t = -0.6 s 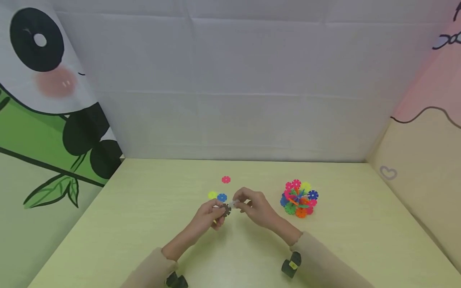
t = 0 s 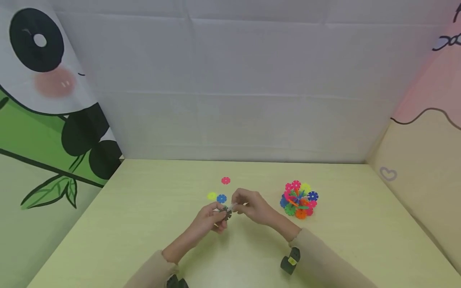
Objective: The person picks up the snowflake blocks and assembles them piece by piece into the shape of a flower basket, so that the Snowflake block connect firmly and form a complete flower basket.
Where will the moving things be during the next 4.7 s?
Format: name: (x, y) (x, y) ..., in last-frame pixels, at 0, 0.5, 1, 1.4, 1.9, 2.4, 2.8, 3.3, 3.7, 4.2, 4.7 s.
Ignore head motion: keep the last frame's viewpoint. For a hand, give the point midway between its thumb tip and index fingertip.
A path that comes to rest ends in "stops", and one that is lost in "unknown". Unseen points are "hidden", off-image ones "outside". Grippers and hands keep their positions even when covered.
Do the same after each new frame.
brown snowflake block: (227, 213) (206, 223) (209, 224) (219, 217) (220, 218) (220, 220) (224, 216) (212, 223) (210, 223) (214, 222) (222, 224)
white snowflake block: (232, 209) (210, 218) (212, 217) (224, 209) (226, 210) (225, 213) (227, 207) (214, 215) (212, 215) (216, 214) (225, 216)
green snowflake block: (223, 210) (223, 210) (226, 210) (230, 201) (232, 203) (230, 207) (230, 200) (216, 206) (215, 206) (217, 206) (228, 206)
light blue snowflake block: (221, 198) (221, 198) (221, 198) (221, 198) (221, 198) (221, 198) (221, 198) (221, 198) (220, 198) (230, 202) (238, 201)
left hand: (220, 214) (199, 222) (201, 224) (212, 217) (213, 217) (215, 217) (217, 216) (204, 224) (204, 224) (207, 223) (216, 223)
right hand: (225, 207) (216, 209) (220, 209) (224, 197) (225, 199) (222, 202) (221, 193) (219, 191) (215, 199) (223, 198) (232, 200)

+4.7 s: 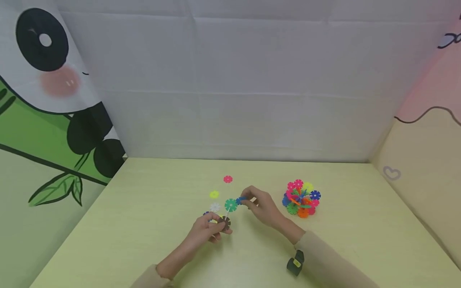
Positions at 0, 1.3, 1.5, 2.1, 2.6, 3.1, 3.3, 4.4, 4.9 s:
brown snowflake block: (225, 222) (222, 221) (221, 221) (223, 227) (226, 228) (203, 229) (193, 232) (217, 231) (220, 232)
white snowflake block: (228, 214) (226, 212) (225, 212) (226, 218) (229, 218) (204, 219) (194, 221) (218, 222) (222, 223)
green snowflake block: (230, 205) (230, 203) (231, 203) (231, 207) (233, 207) (207, 209) (197, 212) (221, 212) (226, 212)
light blue snowflake block: (241, 200) (240, 200) (240, 201) (239, 205) (239, 205) (213, 203) (202, 206) (228, 205) (234, 208)
yellow snowflake block: (220, 220) (220, 220) (220, 220) (220, 220) (220, 220) (220, 220) (220, 220) (241, 199) (242, 201)
left hand: (219, 222) (221, 203) (222, 203) (225, 207) (227, 207) (201, 205) (190, 208) (216, 207) (220, 207)
right hand: (234, 199) (234, 200) (234, 201) (234, 205) (233, 205) (220, 206) (215, 216) (233, 198) (234, 200)

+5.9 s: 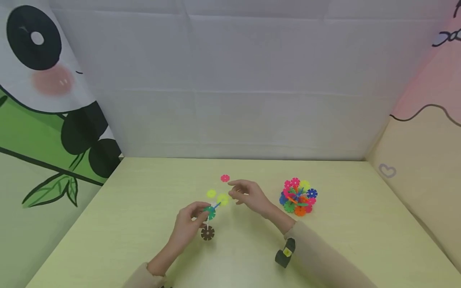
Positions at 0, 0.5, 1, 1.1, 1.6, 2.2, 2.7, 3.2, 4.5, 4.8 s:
brown snowflake block: (207, 233) (198, 238) (196, 239) (196, 239) (196, 240) (196, 240) (199, 239) (217, 233) (222, 231) (226, 239)
white snowflake block: (208, 222) (198, 228) (196, 229) (196, 229) (196, 230) (196, 229) (199, 229) (216, 222) (221, 221) (224, 228)
green snowflake block: (210, 213) (199, 217) (197, 219) (197, 218) (197, 219) (197, 219) (200, 218) (216, 211) (222, 211) (223, 216)
light blue snowflake block: (217, 206) (206, 210) (204, 211) (204, 211) (204, 212) (205, 211) (207, 211) (222, 203) (228, 202) (228, 206)
yellow snowflake block: (223, 199) (212, 204) (210, 205) (209, 204) (209, 205) (209, 205) (212, 205) (228, 196) (234, 195) (235, 198)
pink snowflake block: (225, 178) (225, 178) (225, 178) (226, 179) (226, 182) (227, 185) (237, 191) (241, 192) (244, 194) (243, 197)
left hand: (205, 209) (193, 214) (191, 215) (191, 215) (191, 216) (191, 216) (194, 216) (210, 209) (222, 198) (226, 196)
right hand: (223, 190) (222, 180) (218, 181) (219, 181) (220, 185) (220, 185) (231, 190) (234, 190) (237, 195) (236, 198)

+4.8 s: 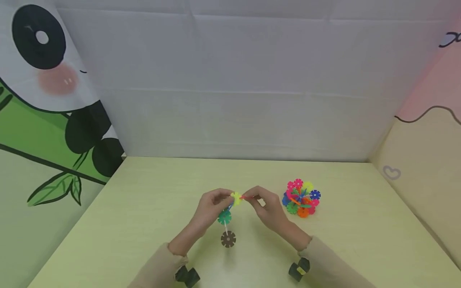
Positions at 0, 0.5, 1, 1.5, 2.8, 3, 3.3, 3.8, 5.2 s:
brown snowflake block: (228, 239) (229, 242) (193, 240) (179, 245) (216, 243) (216, 243) (216, 242) (215, 249) (185, 241)
white snowflake block: (226, 228) (226, 231) (190, 230) (176, 235) (214, 232) (214, 233) (214, 232) (215, 238) (182, 232)
green snowflake block: (225, 217) (224, 219) (188, 220) (173, 225) (212, 221) (213, 221) (212, 221) (215, 227) (181, 222)
light blue snowflake block: (230, 206) (230, 208) (193, 209) (178, 214) (218, 210) (218, 211) (217, 211) (221, 217) (185, 211)
yellow snowflake block: (237, 198) (237, 200) (198, 201) (183, 205) (223, 203) (224, 204) (222, 203) (228, 210) (191, 203)
pink snowflake block: (246, 198) (243, 199) (206, 198) (191, 202) (232, 202) (232, 202) (231, 201) (236, 209) (199, 199)
white snowflake block: hidden hidden (215, 207) (215, 207) (244, 198) (244, 198) (247, 199) (246, 207) (208, 197)
left hand: (228, 197) (229, 198) (192, 198) (177, 202) (217, 200) (217, 201) (217, 200) (222, 207) (184, 199)
right hand: (238, 198) (236, 200) (221, 201) (208, 207) (236, 197) (237, 197) (241, 197) (237, 204) (214, 202)

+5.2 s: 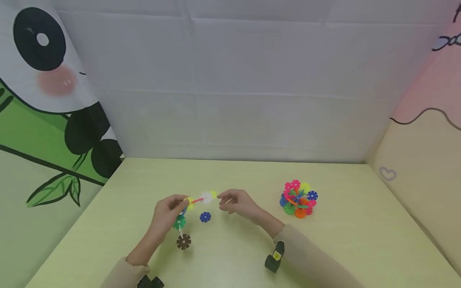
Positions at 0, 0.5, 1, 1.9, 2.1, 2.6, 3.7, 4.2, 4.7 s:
brown snowflake block: (184, 242) (169, 243) (173, 247) (210, 248) (211, 249) (220, 253) (229, 261) (209, 253) (191, 253)
white snowflake block: (181, 232) (166, 235) (170, 237) (206, 238) (207, 239) (214, 244) (222, 253) (201, 246) (183, 248)
green snowflake block: (179, 222) (164, 225) (168, 227) (202, 228) (204, 228) (209, 233) (215, 243) (194, 240) (176, 243)
light blue snowflake block: (184, 212) (168, 214) (173, 216) (207, 217) (208, 217) (212, 222) (215, 231) (194, 229) (174, 231)
yellow snowflake block: (190, 203) (174, 205) (178, 207) (212, 208) (213, 208) (216, 213) (219, 221) (195, 220) (175, 222)
pink snowflake block: (198, 200) (181, 202) (186, 204) (220, 204) (220, 204) (222, 206) (225, 211) (199, 210) (179, 212)
white snowflake block: (207, 198) (189, 197) (194, 201) (227, 201) (229, 201) (230, 201) (231, 206) (205, 204) (185, 205)
dark blue snowflake block: (205, 217) (205, 216) (209, 219) (239, 205) (240, 205) (241, 203) (239, 207) (214, 203) (194, 203)
left hand: (183, 200) (166, 202) (171, 204) (205, 205) (206, 206) (214, 204) (223, 205) (198, 203) (178, 205)
right hand: (213, 203) (199, 215) (204, 220) (233, 205) (234, 205) (234, 204) (234, 208) (222, 201) (209, 190)

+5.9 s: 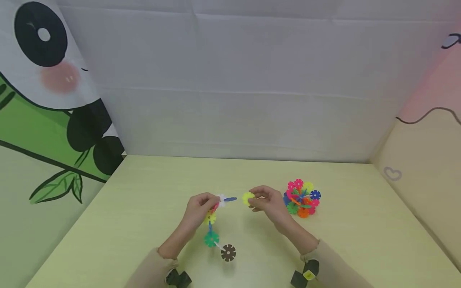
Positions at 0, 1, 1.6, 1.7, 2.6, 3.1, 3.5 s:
brown snowflake block: (228, 253) (228, 255) (238, 242) (238, 234) (225, 222) (227, 219) (227, 219)
white snowflake block: (220, 246) (221, 247) (232, 235) (232, 227) (225, 214) (228, 211) (229, 209)
green snowflake block: (212, 239) (214, 238) (225, 228) (227, 219) (225, 204) (230, 202) (231, 200)
light blue snowflake block: (210, 228) (215, 226) (226, 217) (227, 210) (233, 198) (238, 198) (240, 196)
yellow snowflake block: (210, 218) (218, 217) (228, 209) (229, 200) (240, 192) (248, 193) (249, 192)
pink snowflake block: (215, 207) (223, 209) (234, 200) (238, 195) (250, 192) (257, 197) (258, 196)
white snowflake block: (221, 201) (230, 203) (240, 195) (245, 189) (259, 193) (265, 200) (266, 198)
dark blue snowflake block: (230, 199) (239, 204) (249, 196) (253, 192) (264, 199) (267, 208) (267, 205)
yellow snowflake block: (249, 198) (250, 204) (258, 196) (263, 193) (268, 206) (269, 217) (270, 215)
left hand: (213, 201) (223, 202) (228, 200) (227, 200) (223, 201) (227, 203) (227, 203)
right hand: (242, 196) (243, 202) (253, 195) (257, 192) (256, 195) (255, 199) (259, 200)

